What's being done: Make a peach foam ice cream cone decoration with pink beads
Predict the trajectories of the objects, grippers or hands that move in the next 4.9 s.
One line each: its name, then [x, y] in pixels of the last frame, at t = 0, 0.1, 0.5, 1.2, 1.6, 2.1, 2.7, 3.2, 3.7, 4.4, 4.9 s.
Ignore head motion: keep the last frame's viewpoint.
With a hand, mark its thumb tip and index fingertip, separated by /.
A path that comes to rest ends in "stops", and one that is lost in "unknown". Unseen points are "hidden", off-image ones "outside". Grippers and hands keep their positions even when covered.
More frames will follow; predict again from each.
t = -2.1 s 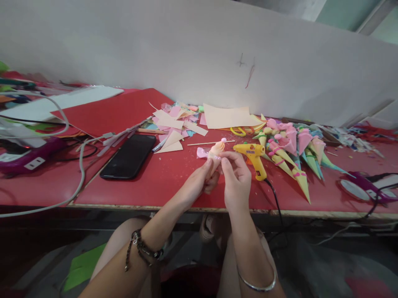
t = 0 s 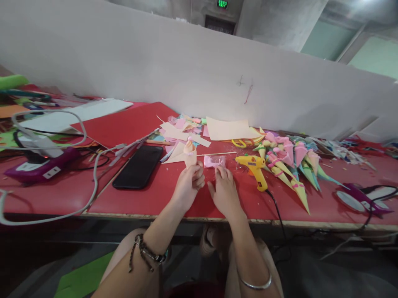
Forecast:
peach foam ice cream cone: [190, 156] [191, 157] [193, 157] [191, 158] [190, 158] [197, 159] [197, 159] [196, 157] [195, 156] [200, 157] [213, 163]
small clear plastic bag of pink beads: [215, 161] [215, 162] [214, 162] [209, 169] [208, 176] [208, 177] [207, 178] [204, 178] [205, 179] [211, 181] [197, 177]
left hand: [202, 167]/[201, 168] [204, 167]/[202, 168] [205, 168]/[203, 170] [202, 168]/[199, 170] [200, 168]/[201, 167] [206, 170]/[207, 170] [206, 170]/[207, 171] [204, 170]/[204, 170] [203, 169]/[204, 171] [207, 161]/[210, 171] [208, 160]/[219, 179]
right hand: [211, 182]/[213, 169] [213, 180]/[215, 168] [212, 171]/[217, 164] [218, 175]/[212, 175] [216, 180]/[212, 178] [211, 181]/[206, 179] [207, 185]/[203, 181] [207, 185]/[203, 179] [213, 177]/[210, 175] [222, 167]/[220, 162] [227, 167]/[223, 162]

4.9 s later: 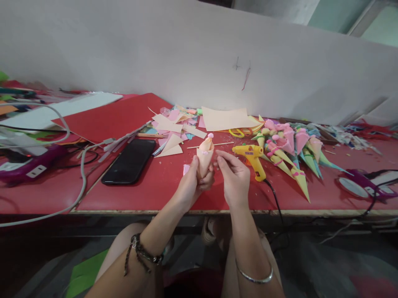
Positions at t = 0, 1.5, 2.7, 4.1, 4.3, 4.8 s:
peach foam ice cream cone: [205, 155] [210, 157] [208, 156] [188, 151] stops
small clear plastic bag of pink beads: [187, 170] [187, 170] [187, 170] [196, 175] stops
left hand: [199, 152]/[212, 172] [203, 156]/[214, 176] [203, 155]/[212, 174] [185, 148]/[194, 166] [186, 148]/[194, 167] [189, 150]/[196, 169]
right hand: [220, 158]/[216, 153] [218, 158]/[214, 155] [224, 158]/[221, 151] [209, 178]/[198, 177] [208, 178]/[197, 178] [207, 175]/[196, 176]

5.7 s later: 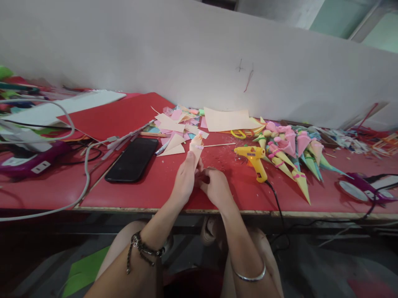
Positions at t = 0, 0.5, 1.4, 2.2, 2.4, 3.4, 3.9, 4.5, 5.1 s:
small clear plastic bag of pink beads: [201, 177] [201, 178] [202, 175] [205, 177] [207, 180] [206, 185] stops
right hand: [197, 181]/[194, 179] [196, 182]/[193, 180] [209, 166]/[208, 168] [229, 157]/[229, 153] [224, 160]/[227, 154] [213, 164]/[213, 157] stops

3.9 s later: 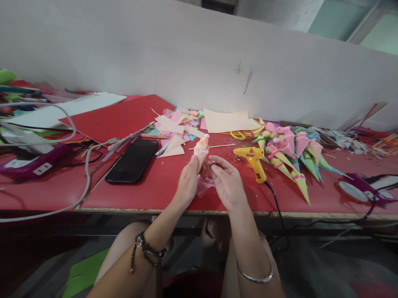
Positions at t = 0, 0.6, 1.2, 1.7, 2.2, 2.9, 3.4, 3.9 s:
right hand: [212, 167]/[213, 158] [212, 166]/[213, 158] [213, 165]/[211, 157] [216, 163]/[215, 159] [217, 163]/[215, 158] [215, 164]/[216, 157] [233, 154]/[226, 168] [223, 159]/[222, 162]

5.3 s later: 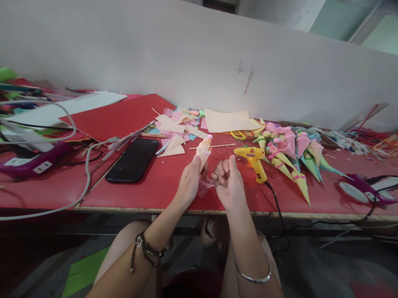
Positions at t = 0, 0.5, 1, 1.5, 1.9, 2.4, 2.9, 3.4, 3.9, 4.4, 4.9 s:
peach foam ice cream cone: [203, 152] [203, 152] [206, 154] [209, 156] [211, 157] [213, 158] [213, 158] [213, 158] [214, 159] [210, 157] [208, 154]
left hand: [197, 153]/[206, 175] [199, 153]/[206, 175] [198, 154]/[201, 177] [202, 155]/[204, 175] [205, 156]/[205, 176] [206, 158]/[205, 175] [207, 158]/[205, 176] [208, 159]/[207, 177] [209, 159]/[208, 175] [206, 157]/[202, 174] [203, 155]/[201, 174]
right hand: [234, 153]/[227, 173] [221, 159]/[220, 157] [219, 161]/[220, 161] [220, 161]/[219, 157] [219, 161]/[218, 159] [218, 161]/[220, 162] [221, 161]/[224, 161] [223, 160]/[224, 161] [222, 160]/[221, 162] [209, 188]/[205, 179] [214, 193]/[209, 186]

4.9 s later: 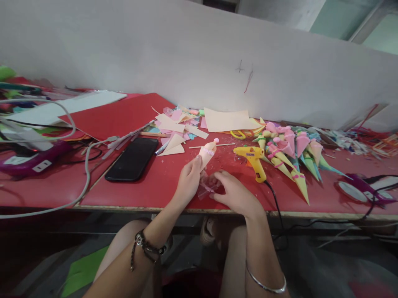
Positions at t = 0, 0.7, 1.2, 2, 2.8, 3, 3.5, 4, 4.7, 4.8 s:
small clear plastic bag of pink beads: [207, 187] [205, 179] [205, 179] [206, 176] [206, 176] [208, 178] [210, 180] stops
left hand: [202, 154]/[200, 173] [202, 153]/[198, 173] [202, 154]/[198, 172] [202, 154]/[196, 171] [201, 153]/[199, 170] [202, 153]/[199, 170] [207, 157]/[203, 168] [216, 165]/[213, 165] [212, 164]/[211, 167] [213, 164]/[211, 167]
right hand: [214, 192]/[208, 185] [212, 176]/[210, 179] [208, 178]/[205, 175] [204, 177]/[202, 176] [217, 166]/[215, 166] [219, 163]/[216, 161] [215, 164]/[213, 162] [217, 163]/[218, 163] [212, 166]/[210, 165] [213, 165]/[211, 165]

